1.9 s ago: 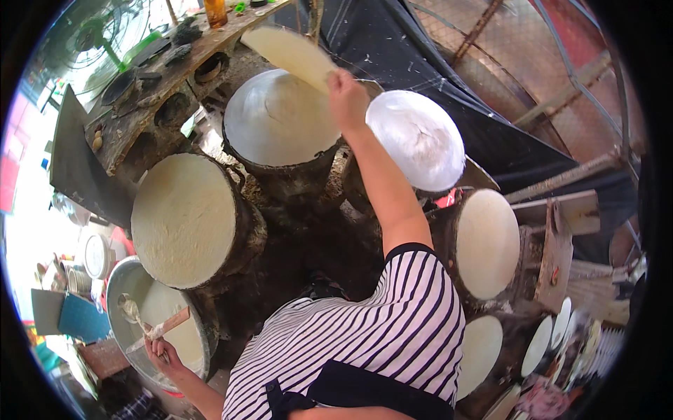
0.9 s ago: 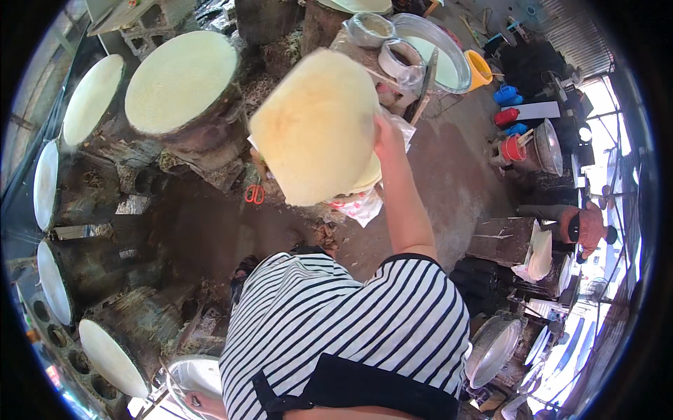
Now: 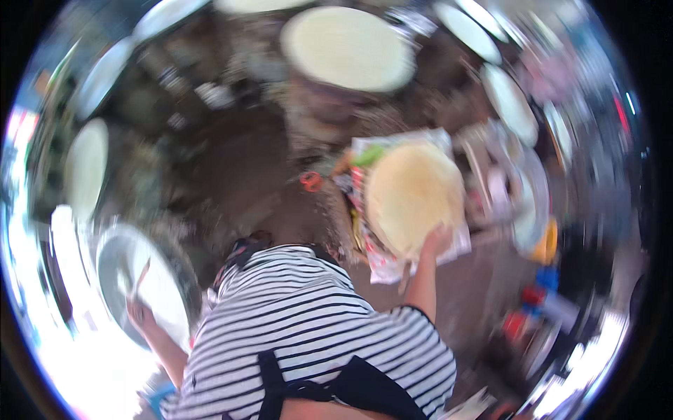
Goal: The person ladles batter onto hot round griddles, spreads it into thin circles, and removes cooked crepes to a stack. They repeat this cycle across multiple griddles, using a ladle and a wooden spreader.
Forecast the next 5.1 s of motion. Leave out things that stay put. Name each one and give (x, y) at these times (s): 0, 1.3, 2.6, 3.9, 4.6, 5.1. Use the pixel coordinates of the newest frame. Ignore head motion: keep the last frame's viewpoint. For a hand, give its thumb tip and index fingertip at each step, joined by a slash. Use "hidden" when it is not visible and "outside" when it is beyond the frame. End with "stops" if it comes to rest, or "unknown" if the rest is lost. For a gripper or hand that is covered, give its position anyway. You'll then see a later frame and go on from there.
metal ladle: (128, 294) (163, 266) (103, 255) outside outside outside
long wooden spreader: (138, 286) (144, 244) (80, 171) (216, 2) (211, 4) outside
thin golden crepe: (414, 199) hidden hidden outside stops
left hand: (129, 303)/(126, 294) (167, 256)/(172, 254) (113, 267)/(115, 260) outside/(192, 3) (177, 13)/(175, 8) (169, 9)/(167, 9)
right hand: (436, 221)/(444, 222) (144, 224)/(146, 220) (109, 158)/(109, 161) (213, 16)/(211, 18) (210, 17)/(210, 16) (205, 11)/(207, 11)

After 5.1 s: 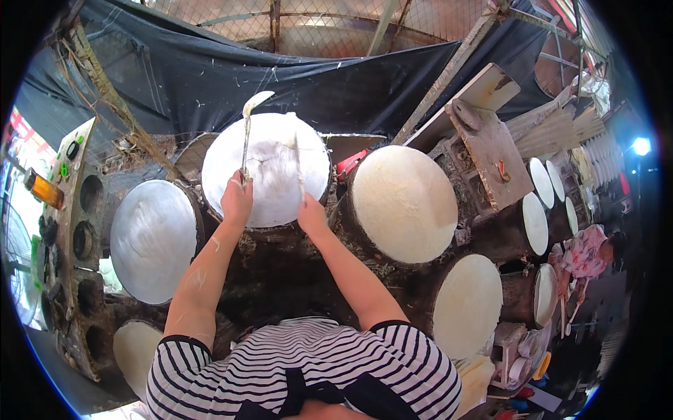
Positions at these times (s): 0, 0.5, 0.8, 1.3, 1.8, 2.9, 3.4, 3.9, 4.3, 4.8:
metal ladle: (247, 139) (226, 159) (220, 173) (206, 181) (201, 194) (185, 214) (174, 230) (178, 252) (166, 266) (172, 275)
long wooden spreader: (300, 173) (282, 156) (276, 159) (264, 163) (251, 166) (260, 144) (246, 153) (285, 179) (225, 232) (244, 242)
left hand: (247, 182)/(241, 174) (245, 205)/(239, 198) (239, 217)/(236, 212) (227, 223)/(225, 218) (224, 232)/(221, 229) (215, 249)/(210, 246) (210, 263)/(206, 259) (211, 285)/(207, 281) (195, 300)/(196, 297) (199, 309)/(200, 304)
right hand: (304, 203)/(303, 196) (297, 186)/(297, 178) (287, 187)/(288, 180) (282, 190)/(282, 186) (277, 195)/(274, 188) (295, 166)/(287, 159) (286, 155)/(277, 152) (329, 190)/(328, 185) (227, 244)/(221, 256) (245, 253)/(239, 267)

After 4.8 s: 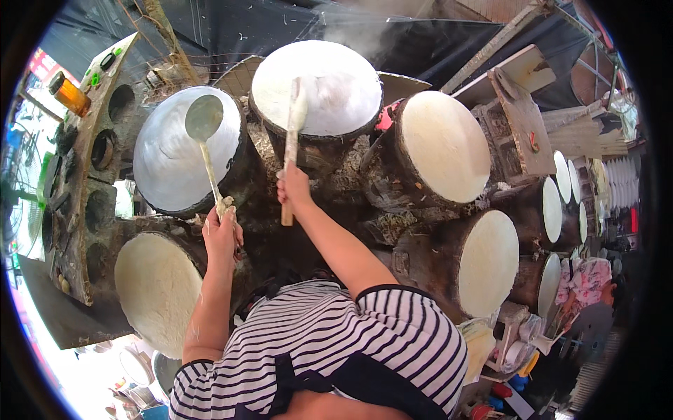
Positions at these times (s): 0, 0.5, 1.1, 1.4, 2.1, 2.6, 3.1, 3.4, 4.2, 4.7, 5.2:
metal ladle: (209, 168) (235, 163) (266, 157) (272, 150) (267, 136) (250, 130) (255, 133) (263, 128) (277, 128) stops
long wooden spreader: (291, 150) (327, 151) (334, 150) (363, 138) (356, 120) (371, 97) (374, 93) (366, 93) (362, 91) (367, 101) (337, 103)
left hand: (232, 209)/(234, 205) (255, 204)/(257, 204) (283, 195)/(286, 198) (288, 189)/(290, 193) (279, 174)/(280, 180) (259, 170)/(261, 176) (261, 171)/(264, 175) (271, 169)/(273, 172) (281, 166)/(282, 170) (287, 161)/(287, 169) (286, 162)/(286, 171)
right hand: (290, 161)/(280, 176) (325, 162)/(317, 180) (339, 161)/(333, 182) (362, 149)/(360, 170) (366, 148)/(367, 156) (379, 123)/(382, 125) (374, 125)/(377, 123) (375, 120)/(378, 116) (369, 124)/(375, 115) (364, 140)/(370, 126) (357, 135)/(355, 117)

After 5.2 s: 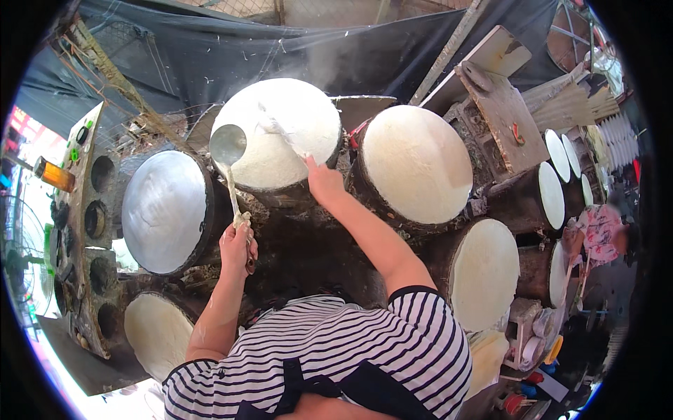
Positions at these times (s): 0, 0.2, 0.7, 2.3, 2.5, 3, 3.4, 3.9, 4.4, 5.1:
metal ladle: (232, 189) (224, 193) (239, 151) (172, 365) (211, 416) outside outside outside outside outside
long wooden spreader: (292, 145) (301, 137) (303, 176) (230, 225) outside outside outside outside outside outside
thin pale crepe: (159, 334) (159, 334) (159, 334) (159, 334) (159, 334) (169, 345) (168, 356) (269, 397) (497, 375) (475, 358)
left hand: (245, 223)/(247, 231) (240, 226)/(243, 233) (246, 182)/(240, 176) (196, 379)/(202, 369) (231, 419)/(229, 406) outside outside outside outside outside
right hand: (318, 174)/(314, 155) (318, 165)/(314, 149) (304, 203)/(310, 186) (259, 237)/(249, 214) (252, 408)/(235, 400) (196, 342)/(190, 345) (185, 364)/(185, 366) (320, 412)/(316, 408) (501, 388)/(502, 381) (478, 382)/(476, 385)

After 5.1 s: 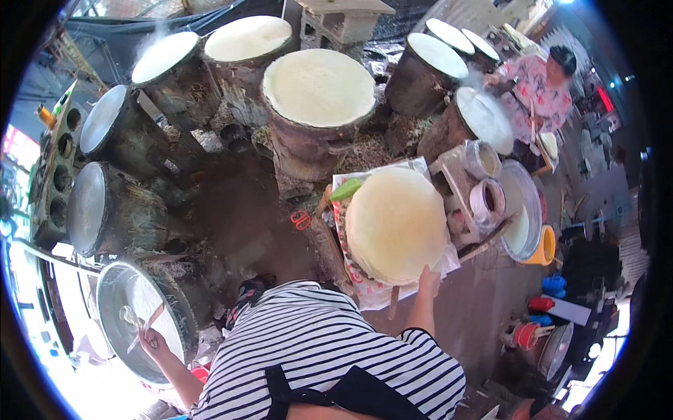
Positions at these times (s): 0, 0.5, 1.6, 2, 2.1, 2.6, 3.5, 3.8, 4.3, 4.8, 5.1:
metal ladle: (139, 325) (144, 311) (159, 303) (157, 311) (155, 304) (101, 304) (84, 274) (63, 157) (104, 98) (100, 109) (94, 112)
long wooden spreader: (146, 328) (169, 309) (137, 280) (133, 279) (136, 281) (86, 265) (80, 199) (116, 110) (130, 93) (124, 101) (115, 102)
left hand: (139, 330)/(139, 324) (156, 320)/(159, 312) (161, 293)/(163, 290) (161, 298)/(164, 295) (159, 293)/(162, 291) (108, 305)/(108, 303) (92, 280)/(93, 273) (65, 169)/(68, 167) (111, 103)/(111, 108) (105, 122)/(100, 121) (102, 126)/(96, 125)
right hand: (423, 263)/(425, 272) (176, 259)/(179, 260) (136, 261)/(140, 260) (132, 262)/(133, 262) (134, 262)/(137, 262) (86, 244)/(88, 245) (103, 190)/(105, 194) (126, 118)/(127, 122) (137, 99)/(137, 102) (132, 106)/(132, 106) (124, 107)/(123, 106)

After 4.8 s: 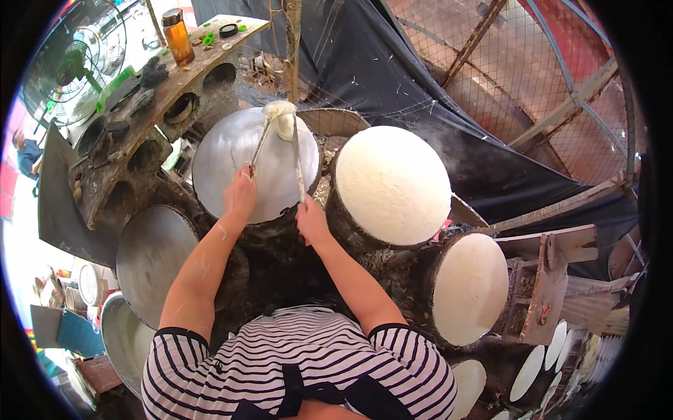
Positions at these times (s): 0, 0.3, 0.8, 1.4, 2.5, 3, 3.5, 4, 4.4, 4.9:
metal ladle: (260, 145) (248, 137) (217, 139) (195, 168) (189, 200) (182, 213) (175, 220) (168, 244) (162, 249) (162, 251)
long wooden spreader: (300, 176) (288, 168) (297, 155) (259, 162) (260, 158) (252, 143) (240, 143) (264, 176) (220, 216) (221, 232)
left hand: (253, 180)/(247, 166) (244, 178)/(237, 162) (229, 174)/(226, 170) (213, 199)/(217, 206) (212, 227)/(218, 233) (206, 239)/(212, 244) (200, 246)/(206, 250) (196, 271)/(203, 274) (184, 277)/(190, 281) (178, 283)/(184, 290)
right hand: (305, 205)/(304, 200) (294, 197)/(293, 187) (296, 183)/(296, 175) (271, 189)/(272, 181) (279, 166)/(274, 160) (287, 156)/(278, 151) (278, 147)/(268, 144) (307, 156)/(300, 153) (232, 236)/(230, 242) (228, 248)/(226, 260)

